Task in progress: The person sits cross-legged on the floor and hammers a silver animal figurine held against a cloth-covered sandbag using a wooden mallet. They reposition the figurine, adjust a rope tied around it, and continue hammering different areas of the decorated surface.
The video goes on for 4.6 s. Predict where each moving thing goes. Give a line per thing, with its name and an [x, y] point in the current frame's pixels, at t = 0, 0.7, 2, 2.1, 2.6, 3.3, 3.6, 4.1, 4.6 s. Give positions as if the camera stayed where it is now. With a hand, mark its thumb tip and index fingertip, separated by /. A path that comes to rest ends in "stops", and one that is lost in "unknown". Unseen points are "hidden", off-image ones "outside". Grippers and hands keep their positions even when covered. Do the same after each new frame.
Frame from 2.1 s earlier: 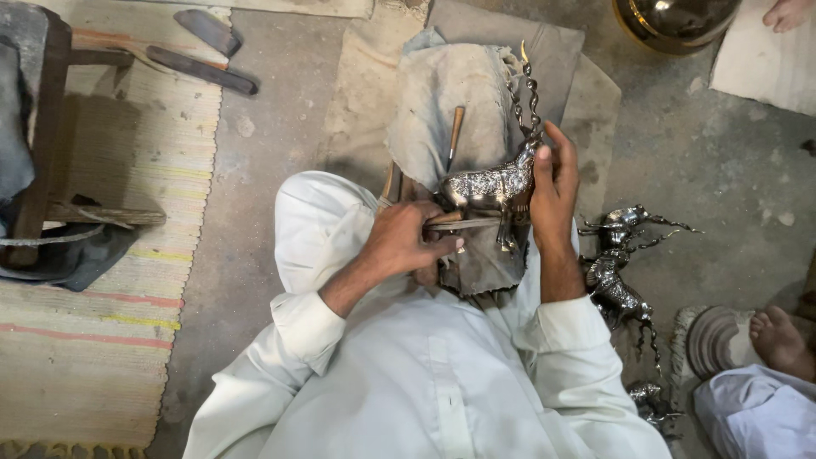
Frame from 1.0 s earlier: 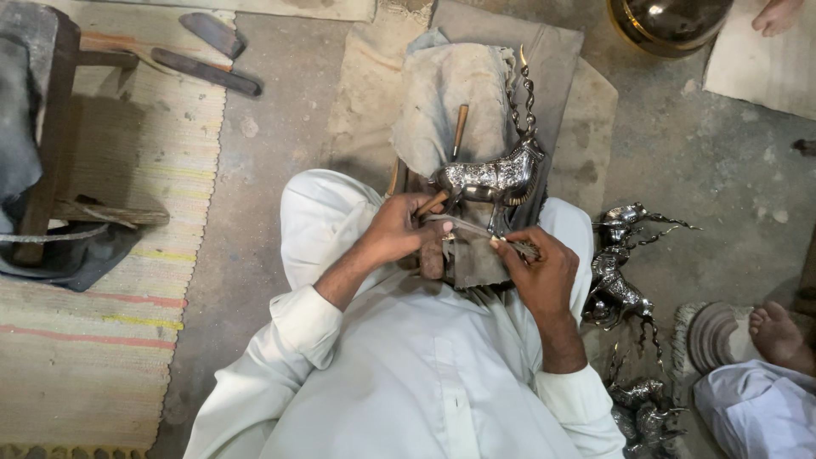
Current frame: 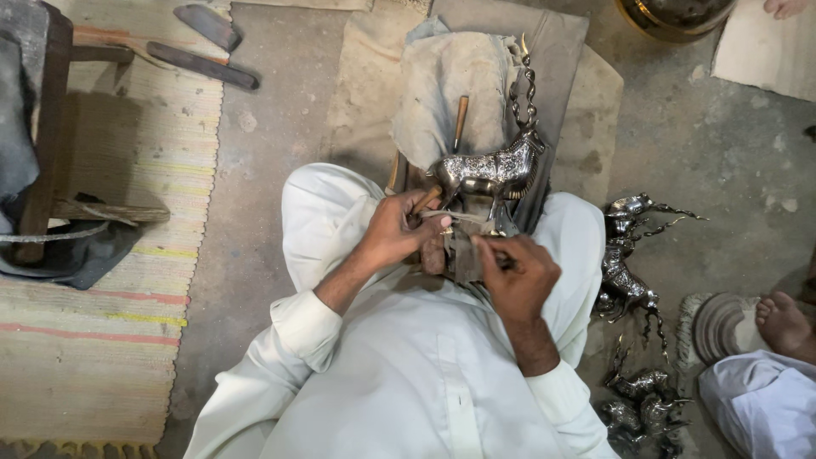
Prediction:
small wooden-handled chisel: [425, 201] [420, 197] [525, 133] [525, 132] [532, 135] [539, 145] [539, 140] [540, 146] [542, 149]
dark wooden mallet stick: hidden hidden [635, 235] [643, 218] [636, 97] [645, 108] [646, 110] [656, 104] [686, 90]
grey rope loop: [463, 218] [471, 220] [410, 201] stops
left hand: [447, 222]/[433, 211] [431, 221]/[415, 188] [533, 163]/[515, 141] [535, 163]/[515, 141] [535, 161]/[521, 137] [539, 167]/[528, 140] [536, 168]/[526, 143] [535, 171]/[530, 146] [536, 177]/[528, 152]
right hand: [481, 240]/[489, 239] [495, 244]/[506, 227] [607, 254]/[608, 238] [616, 239]/[622, 222] [685, 135]/[678, 88] [686, 127]/[706, 94] [694, 132]/[706, 94] [693, 131]/[709, 94] [695, 133]/[703, 98]

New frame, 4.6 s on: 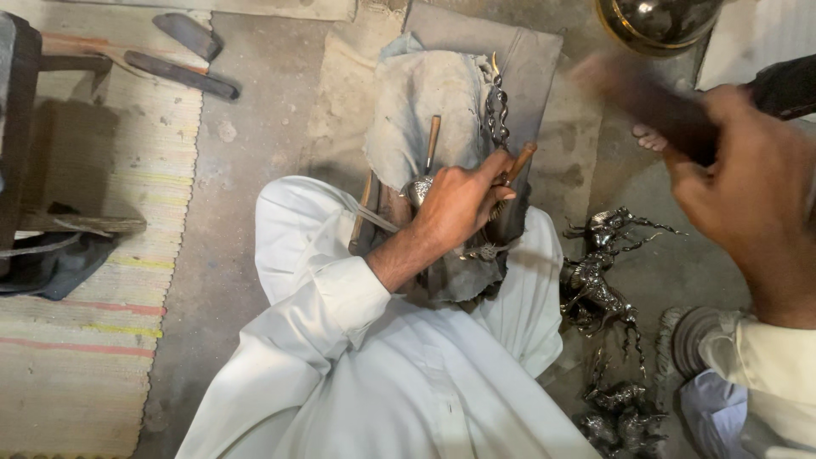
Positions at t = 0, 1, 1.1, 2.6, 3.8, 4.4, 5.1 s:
small wooden-handled chisel: [519, 164] [520, 170] [519, 168] [522, 179] [518, 180] [504, 178] [487, 168]
dark wooden mallet stick: [657, 111] [625, 159] [636, 150] [632, 176] [627, 182] [609, 157] [589, 128]
left hand: [514, 191]/[506, 167] [506, 197]/[501, 174] [506, 197]/[503, 171] [490, 207]/[507, 178] [475, 213]/[500, 181] [483, 198]/[492, 174] [490, 196]/[482, 171]
right hand: [665, 153]/[673, 119] [666, 168]/[660, 137] [671, 169]/[671, 144] [657, 193]/[679, 182] [669, 203]/[675, 186] [662, 177]/[664, 143] [641, 151]/[641, 120]

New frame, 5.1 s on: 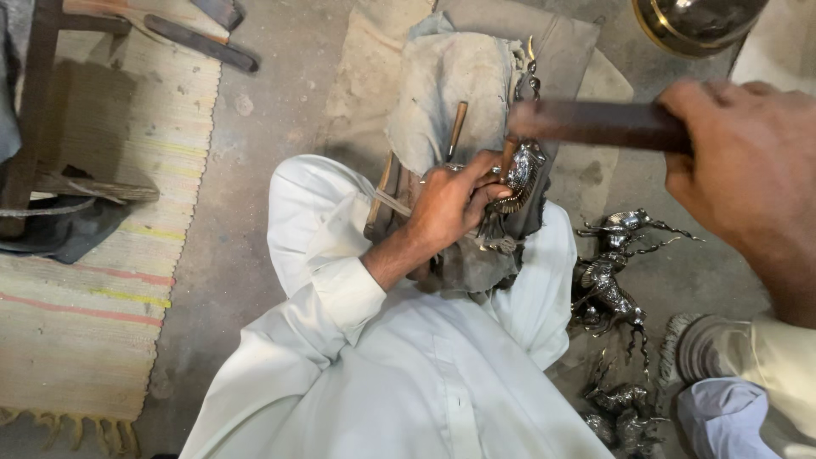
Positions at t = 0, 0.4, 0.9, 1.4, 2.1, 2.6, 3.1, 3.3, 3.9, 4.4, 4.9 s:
small wooden-handled chisel: [507, 159] [508, 165] [501, 163] [505, 163] [515, 132] [541, 150] [551, 162] [554, 162] [551, 171] [547, 173] [538, 166]
dark wooden mallet stick: [618, 125] [605, 131] [702, 51] [607, 131] [633, 137] [647, 141] [661, 157] [701, 143] [662, 177] [670, 175] [666, 162]
left hand: [508, 188]/[502, 162] [508, 192]/[501, 166] [504, 193]/[500, 163] [503, 196]/[502, 163] [520, 173]/[513, 138] [536, 179]/[532, 150] [533, 190]/[534, 161] [532, 192]/[535, 164] [528, 193]/[534, 169] [524, 198]/[532, 170] [521, 195]/[527, 161]
right hand: [671, 151]/[675, 120] [664, 149]/[663, 114] [655, 111]/[678, 59] [671, 148]/[663, 112] [634, 185]/[663, 161] [676, 173]/[687, 134] [688, 171]/[710, 154] [690, 180]/[718, 167] [684, 194]/[705, 186] [686, 199]/[714, 185] [691, 193]/[713, 176]

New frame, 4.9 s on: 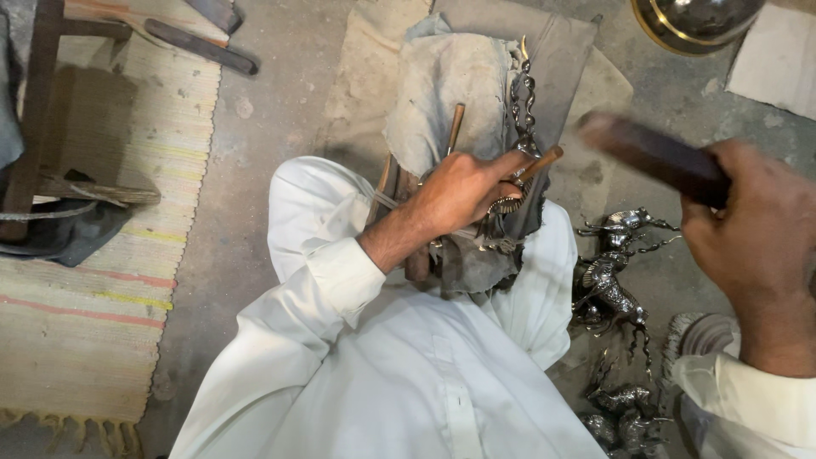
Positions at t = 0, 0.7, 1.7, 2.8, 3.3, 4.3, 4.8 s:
small wooden-handled chisel: [537, 166] [502, 142] [519, 161] [532, 172] [533, 176] [508, 164] [504, 161]
dark wooden mallet stick: [666, 161] [642, 171] [650, 138] [644, 164] [640, 162] [610, 146] [605, 146]
left hand: [520, 195]/[526, 161] [499, 179]/[501, 149] [505, 189]/[513, 159] [519, 198]/[528, 174] [515, 203]/[518, 176] [499, 185]/[505, 164] [492, 183]/[500, 164]
right hand: [691, 191]/[713, 174] [631, 217]/[660, 192] [687, 176]/[696, 136] [698, 194]/[698, 163] [691, 190]/[689, 161] [646, 166]/[653, 132] [682, 174]/[668, 129]

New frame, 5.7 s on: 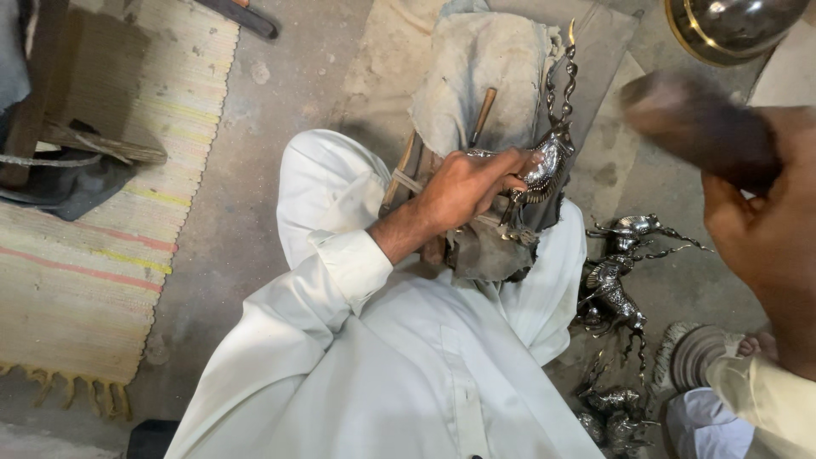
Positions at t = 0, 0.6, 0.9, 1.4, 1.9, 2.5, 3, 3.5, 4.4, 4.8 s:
dark wooden mallet stick: [710, 131] [666, 153] [651, 163] [647, 166] [644, 163] [641, 166] [632, 165] [633, 159] [640, 151] [630, 157]
left hand: [500, 186]/[524, 159] [500, 184]/[524, 157] [497, 187]/[524, 157] [502, 187]/[517, 161] [496, 185]/[528, 156] [495, 180]/[515, 159] [499, 180]/[515, 155] [493, 181]/[515, 153] [494, 180]/[510, 152] [501, 176]/[506, 151]
right hand: [690, 183]/[710, 133] [704, 186]/[714, 170] [698, 188]/[715, 170] [704, 205]/[709, 173] [700, 195]/[711, 166] [699, 202]/[704, 170] [694, 203]/[701, 177] [693, 189]/[699, 159] [692, 184]/[702, 163] [694, 195]/[699, 162]

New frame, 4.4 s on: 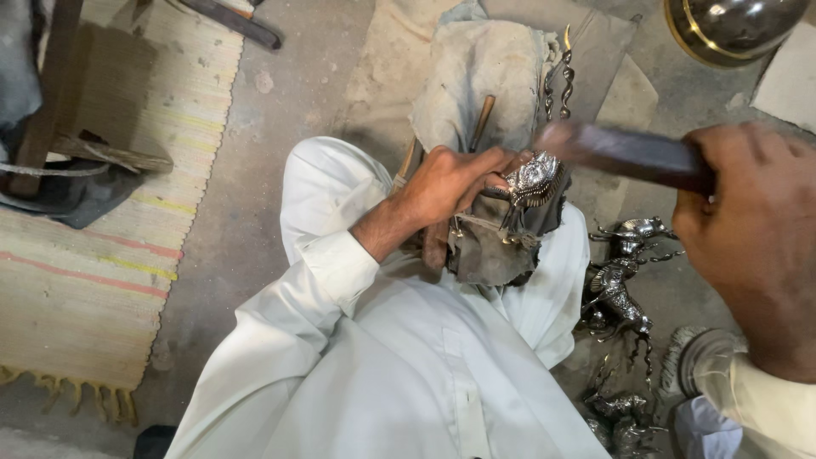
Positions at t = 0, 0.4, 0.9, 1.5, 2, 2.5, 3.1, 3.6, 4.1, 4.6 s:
silver antelope figurine: [529, 179] [529, 179] [529, 179] [529, 179] [529, 179] [529, 179] [529, 179] [529, 179] [491, 163] [472, 168]
small wooden-handled chisel: [516, 162] [514, 162] [519, 154] [518, 151] [519, 147] [439, 124] [439, 184] [428, 176] [456, 187] [427, 191]
dark wooden mallet stick: [640, 154] [630, 160] [637, 151] [628, 146] [627, 135] [596, 176] [512, 190] [536, 186] [524, 196] [478, 188]
grey rope loop: [479, 222] [479, 222] [479, 222] [479, 222] [479, 222] [479, 222] [466, 216] [473, 212] [482, 218] [455, 219]
left hand: [495, 185]/[510, 156] [502, 181]/[507, 155] [502, 178]/[510, 153] [494, 175]/[508, 147] [495, 175]/[502, 150] [445, 162]/[440, 140] [453, 207]/[432, 201] [447, 210]/[432, 184] [471, 215]/[456, 194] [443, 218]/[426, 202]
right hand: [692, 186]/[702, 165] [695, 197]/[699, 164] [689, 181]/[695, 157] [680, 178]/[690, 152] [678, 170]/[690, 143] [564, 209]/[577, 196] [482, 222]/[498, 217] [504, 218]/[512, 216] [496, 231]/[503, 218] [469, 227]/[485, 213]

